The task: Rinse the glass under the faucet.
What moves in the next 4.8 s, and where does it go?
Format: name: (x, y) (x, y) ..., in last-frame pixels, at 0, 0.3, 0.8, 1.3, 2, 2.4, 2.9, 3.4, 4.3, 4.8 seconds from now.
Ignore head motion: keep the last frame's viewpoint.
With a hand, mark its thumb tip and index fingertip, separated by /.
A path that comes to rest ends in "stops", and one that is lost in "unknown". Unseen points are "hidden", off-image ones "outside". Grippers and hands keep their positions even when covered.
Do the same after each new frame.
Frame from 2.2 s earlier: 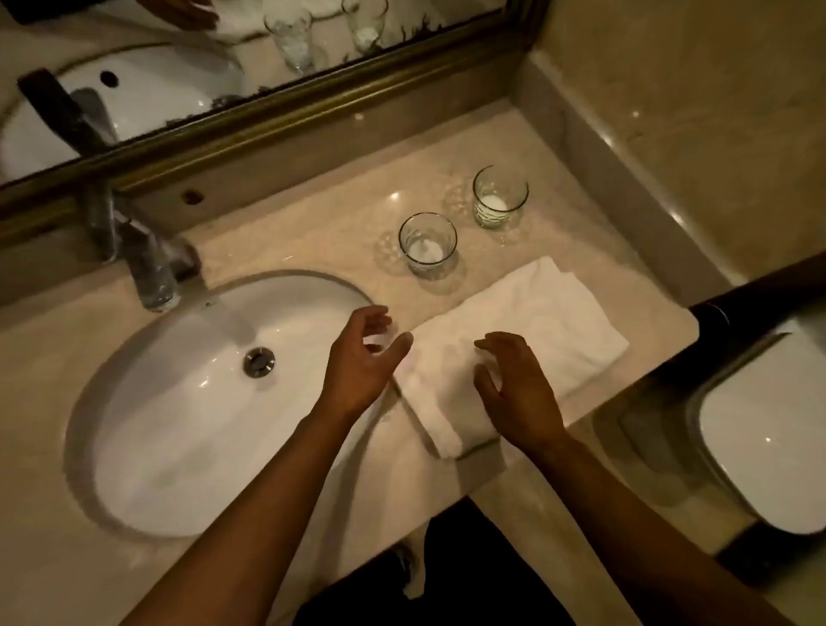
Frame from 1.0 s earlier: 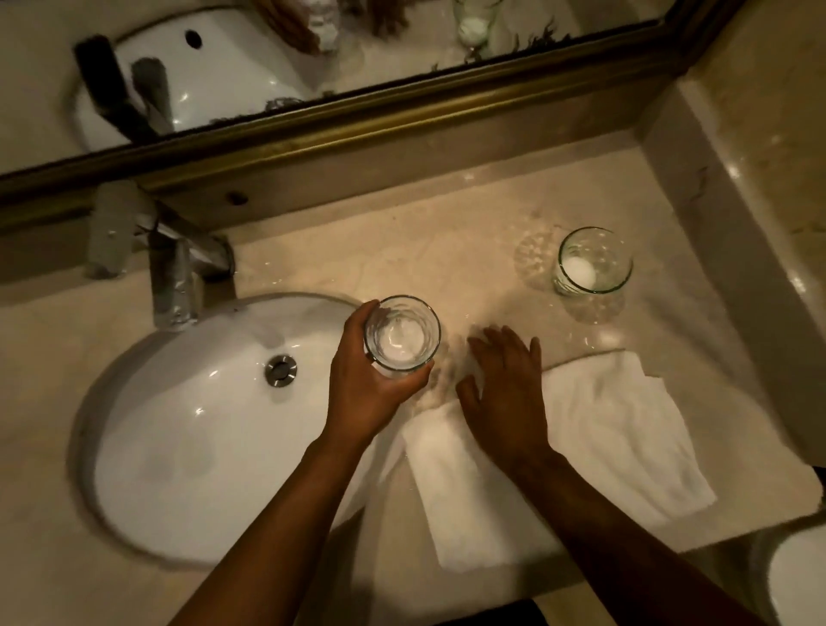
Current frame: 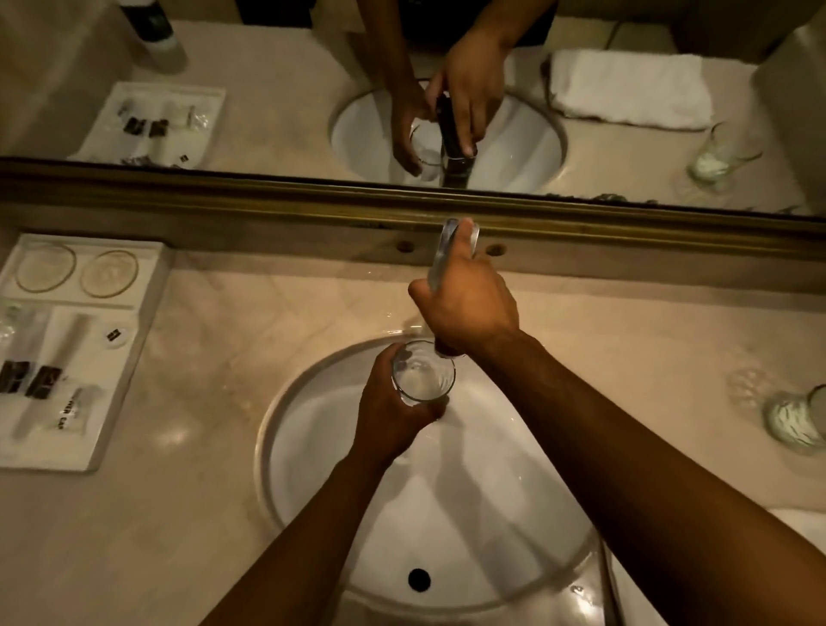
clear drinking glass: (423, 372) (434, 364) (436, 361) (438, 363) (423, 363) (439, 371) (441, 366) (436, 367) (447, 368) (437, 369)
chrome faucet lever handle: (452, 250) (454, 250) (456, 245) (474, 248) stops
left hand: (449, 403)/(408, 347) (458, 397)/(423, 339) (457, 393)/(425, 335) (459, 396)/(426, 335) (435, 403)/(430, 333) (440, 406)/(443, 339) (422, 362)/(447, 362) (419, 352)/(442, 362) (433, 351)/(452, 364) (426, 358)/(431, 383)
right hand: (415, 280)/(467, 213) (440, 288)/(465, 208) (450, 280)/(449, 207) (512, 292)/(500, 268) (444, 400)/(439, 395) (436, 415)/(436, 410) (413, 377)/(412, 385) (415, 379)/(419, 383) (417, 370)/(426, 379) (419, 396)/(420, 386)

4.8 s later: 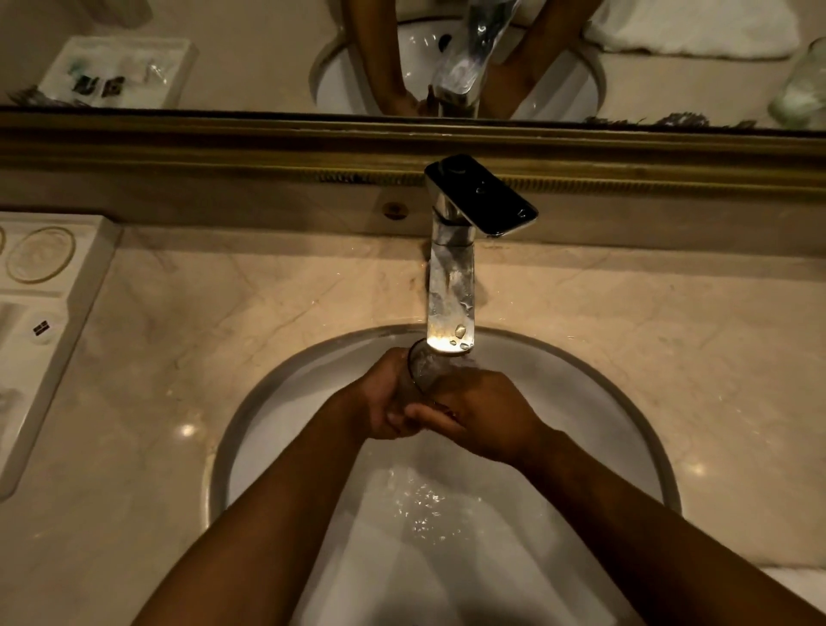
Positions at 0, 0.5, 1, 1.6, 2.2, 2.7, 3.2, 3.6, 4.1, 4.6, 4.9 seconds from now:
clear drinking glass: (435, 370) (441, 368) (425, 368) (434, 375) (440, 385) (427, 401) (443, 404) (439, 407) (445, 399) (437, 391) (442, 404)
left hand: (426, 354)/(430, 388) (418, 349)/(448, 356) (416, 347)/(438, 383) (435, 362)/(431, 380) (437, 351)/(453, 353) (423, 344)/(436, 357) (427, 349)/(440, 366) (425, 346)/(430, 375) (437, 354)/(439, 356) (417, 342)/(459, 358) (443, 380)/(457, 382)
right hand: (411, 405)/(416, 391) (396, 373)/(404, 370) (400, 402)/(410, 389) (403, 411)/(404, 395) (450, 353)/(433, 376) (456, 353)/(446, 364) (457, 345)/(431, 362) (458, 351)/(437, 365) (457, 345)/(441, 354) (436, 351)/(441, 347) (479, 338)/(452, 373)

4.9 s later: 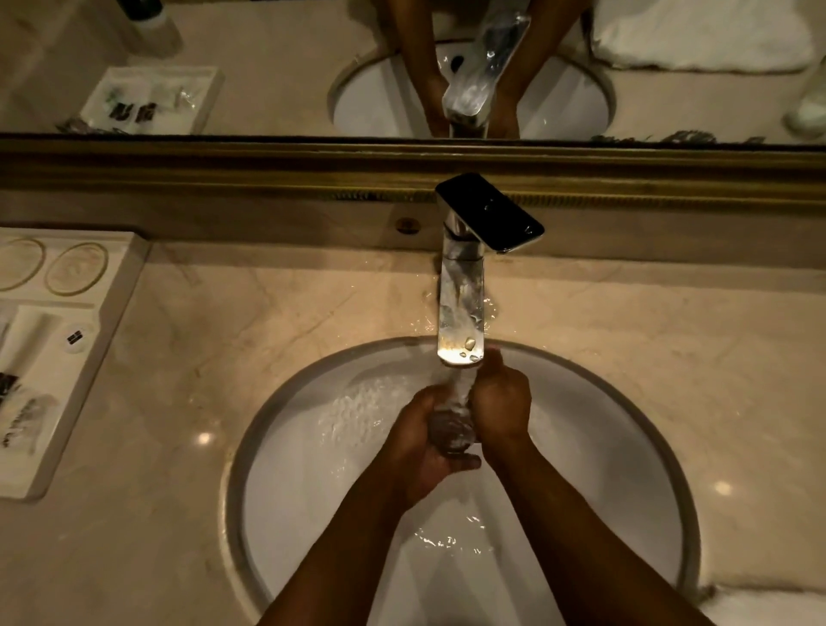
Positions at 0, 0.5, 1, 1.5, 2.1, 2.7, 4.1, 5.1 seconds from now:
clear drinking glass: (453, 416) (440, 401) (452, 406) (462, 401) (458, 405) (477, 397) (436, 439) (457, 504)
left hand: (454, 392)/(468, 394) (413, 373)/(427, 373) (450, 373)/(461, 384) (469, 369)/(469, 367) (443, 369)/(466, 380) (507, 431)/(484, 388) (446, 378)/(469, 424) (445, 445)/(467, 473)
right hand: (490, 350)/(463, 384) (434, 397)/(432, 388) (472, 371)/(451, 386) (484, 381)/(460, 390) (489, 387)/(466, 403) (459, 401)/(445, 392) (423, 401)/(429, 433) (451, 482)/(438, 483)

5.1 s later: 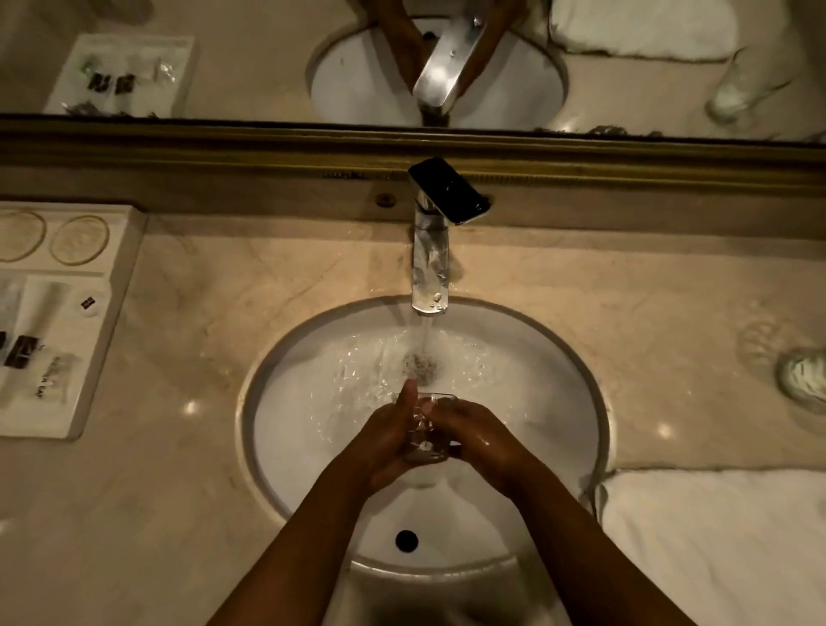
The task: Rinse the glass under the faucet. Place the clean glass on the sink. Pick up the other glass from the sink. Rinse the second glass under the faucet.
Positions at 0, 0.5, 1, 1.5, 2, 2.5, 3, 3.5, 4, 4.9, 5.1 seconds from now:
clear drinking glass: (430, 428) (547, 369) (674, 353) (682, 351) stops
green-tinted drinking glass: (805, 377) (805, 377) (805, 377) (821, 380) (777, 417) (488, 379) (420, 337) (429, 346) (423, 348) (420, 340) (421, 339)
left hand: (419, 380)/(438, 405) (600, 419)/(558, 341) (717, 401)/(697, 321) (726, 402)/(709, 303) (633, 367)/(637, 345) (508, 425)/(481, 361) (439, 366)/(413, 321) (413, 352)/(425, 317) (416, 320)/(434, 340) (414, 326)/(416, 342) (405, 325)/(416, 345)
right hand: (424, 406)/(414, 409) (668, 410)/(668, 392) (793, 396)/outside (815, 373)/outside (788, 432)/outside (471, 410)/(508, 360) (427, 362)/(418, 352) (416, 368)/(413, 358) (410, 370)/(411, 366) (403, 359)/(401, 358) (403, 348)/(403, 365)

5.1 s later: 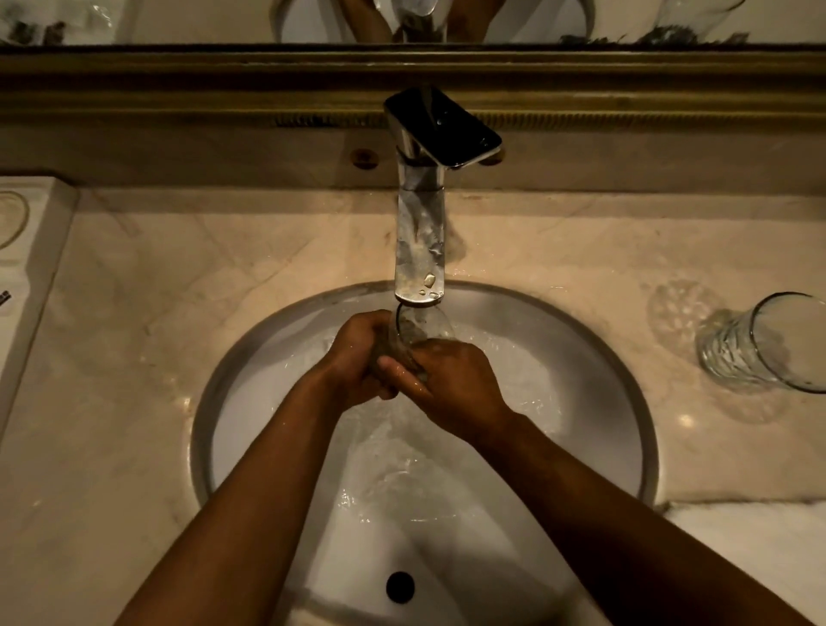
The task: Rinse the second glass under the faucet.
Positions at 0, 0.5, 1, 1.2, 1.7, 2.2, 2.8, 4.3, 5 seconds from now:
green-tinted drinking glass: (416, 334) (418, 332) (416, 342) (402, 341) (407, 337) (408, 335) (396, 350) (417, 362) (402, 381)
left hand: (393, 318)/(407, 342) (435, 315)/(426, 305) (404, 304)/(420, 312) (393, 302)/(409, 311) (395, 316)/(422, 349) (397, 320)/(409, 331) (385, 322)/(417, 370) (423, 320)/(414, 328) (427, 333)/(439, 343)
right hand: (387, 349)/(391, 368) (435, 313)/(408, 327) (436, 313)/(414, 322) (398, 323)/(390, 323) (392, 363)/(390, 356) (377, 352)/(377, 361) (391, 389)/(385, 377) (456, 311)/(423, 341) (400, 389)/(388, 379)

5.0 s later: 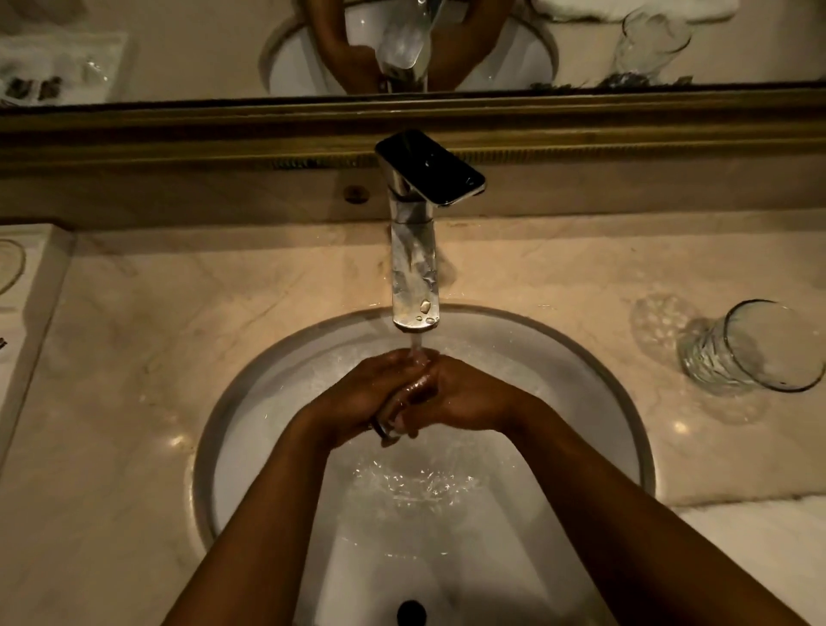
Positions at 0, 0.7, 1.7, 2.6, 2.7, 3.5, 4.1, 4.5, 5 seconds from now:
green-tinted drinking glass: (403, 404) (402, 363) (403, 376) (422, 371) (421, 363) (408, 368) (405, 362) (419, 364) (404, 388)
left hand: (424, 356)/(436, 365) (388, 359)/(406, 372) (402, 364)/(404, 391) (426, 342)/(432, 335) (426, 343)/(428, 333) (382, 345)/(406, 350) (385, 335)/(401, 339) (416, 337)/(419, 330) (401, 348)/(429, 371)
right hand: (401, 412)/(389, 403) (365, 397)/(376, 395) (387, 412)/(392, 395) (441, 322)/(421, 349) (444, 319)/(421, 347) (398, 367)/(392, 361) (397, 355)/(391, 341) (453, 314)/(420, 345) (411, 344)/(416, 376)

